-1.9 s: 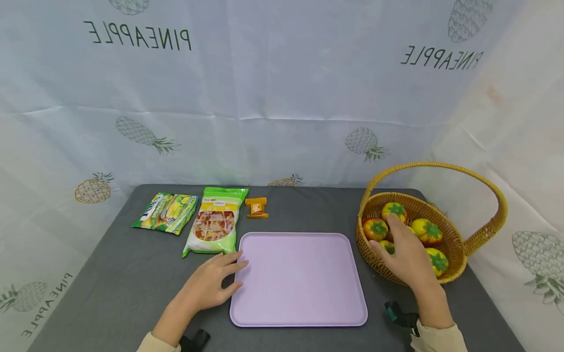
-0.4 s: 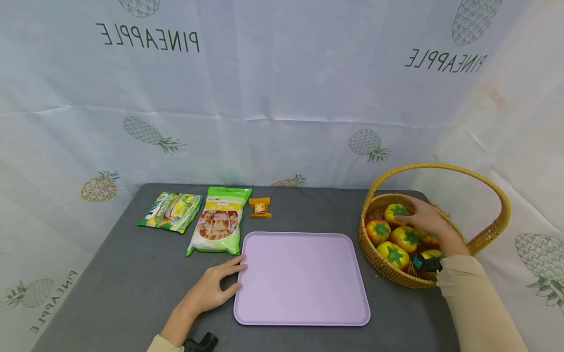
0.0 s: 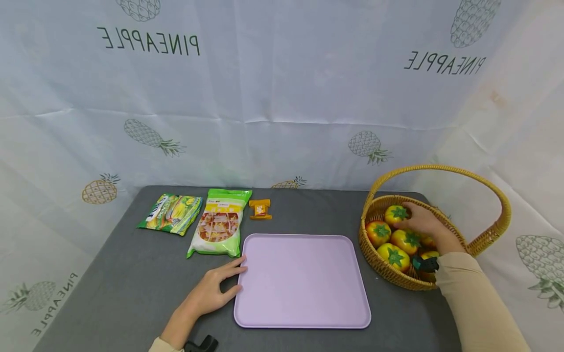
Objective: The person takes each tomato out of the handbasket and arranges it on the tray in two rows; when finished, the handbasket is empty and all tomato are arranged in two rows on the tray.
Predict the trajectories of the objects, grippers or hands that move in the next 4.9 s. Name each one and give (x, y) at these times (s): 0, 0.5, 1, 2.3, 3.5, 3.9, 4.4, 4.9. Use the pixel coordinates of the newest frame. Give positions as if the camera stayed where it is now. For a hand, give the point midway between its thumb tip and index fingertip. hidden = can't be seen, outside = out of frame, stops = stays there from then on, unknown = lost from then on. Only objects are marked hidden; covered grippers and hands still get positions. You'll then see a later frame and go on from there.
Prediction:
yellow-red tomato: (397, 215) (399, 213) (408, 212) (342, 236) (275, 244) (271, 242) stops
right hand: (400, 214) (402, 210) (411, 209) (346, 236) (275, 244) (271, 241) stops

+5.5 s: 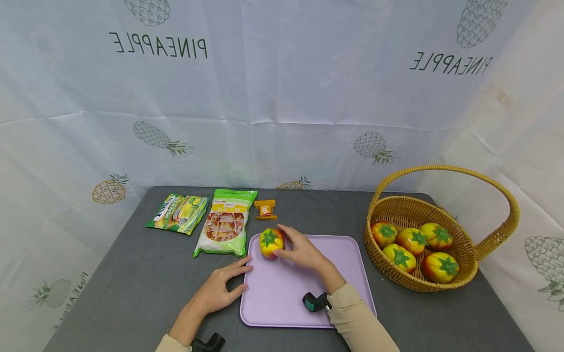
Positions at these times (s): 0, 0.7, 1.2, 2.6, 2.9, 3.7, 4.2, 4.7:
right hand: (275, 241) (278, 242) (304, 235) (394, 219) (389, 222) (383, 232) (381, 232) (384, 228)

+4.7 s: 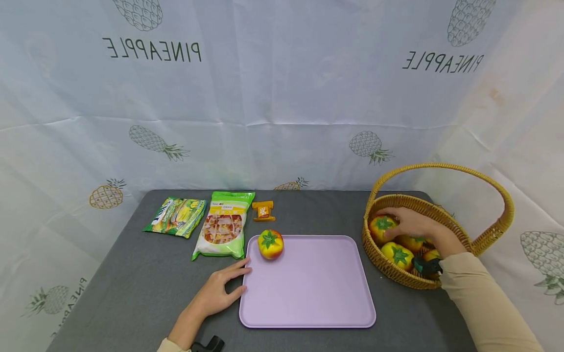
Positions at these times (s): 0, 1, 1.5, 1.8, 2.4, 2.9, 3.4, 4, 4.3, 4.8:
yellow-red tomato: (383, 229) (387, 223) (377, 227) (361, 232) (324, 242) (306, 243) stops
right hand: (382, 227) (387, 218) (380, 222) (363, 228) (324, 241) (305, 241) (303, 237) (305, 235) (306, 236) (310, 235)

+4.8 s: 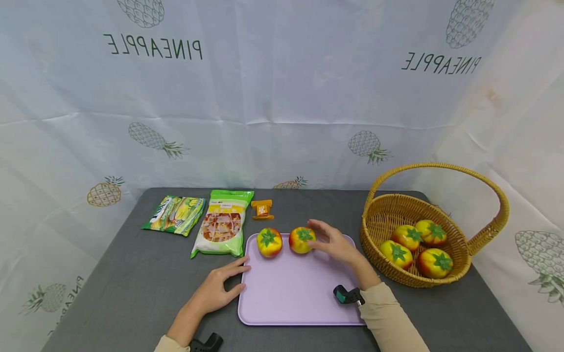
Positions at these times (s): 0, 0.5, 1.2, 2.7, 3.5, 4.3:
right hand: (309, 234) (331, 230) (393, 216) (429, 221) (431, 232) (431, 222)

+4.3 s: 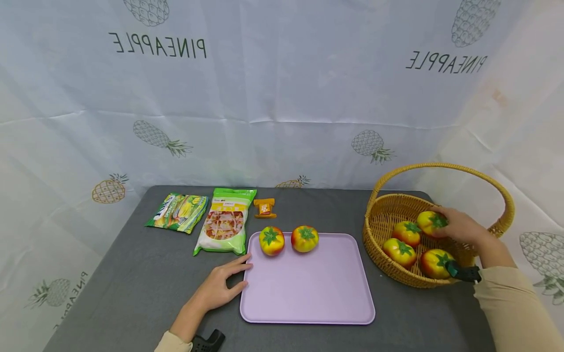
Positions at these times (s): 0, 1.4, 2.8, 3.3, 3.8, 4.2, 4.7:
yellow-red tomato: (432, 224) (370, 230) (332, 239) stops
right hand: (434, 222) (370, 228) (330, 237) (331, 238) (340, 236) (358, 231) (401, 216)

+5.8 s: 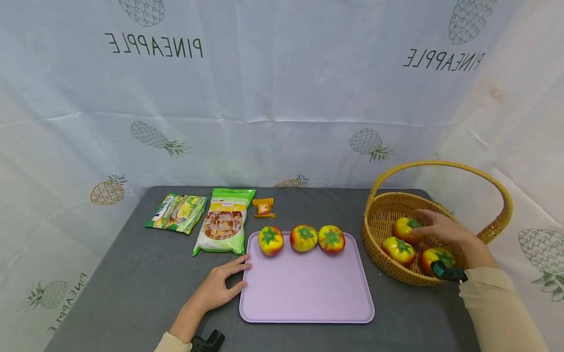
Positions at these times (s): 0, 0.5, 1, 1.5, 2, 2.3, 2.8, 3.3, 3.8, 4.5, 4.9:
yellow-red tomato: (407, 230) (407, 230) (407, 226) (406, 216) (395, 220) (386, 227) (356, 244) (315, 260) (286, 266) (271, 276) (269, 278)
right hand: (415, 222) (411, 226) (409, 221) (409, 211) (398, 219) (390, 224) (356, 242) (314, 260) (283, 267) (266, 277) (264, 277)

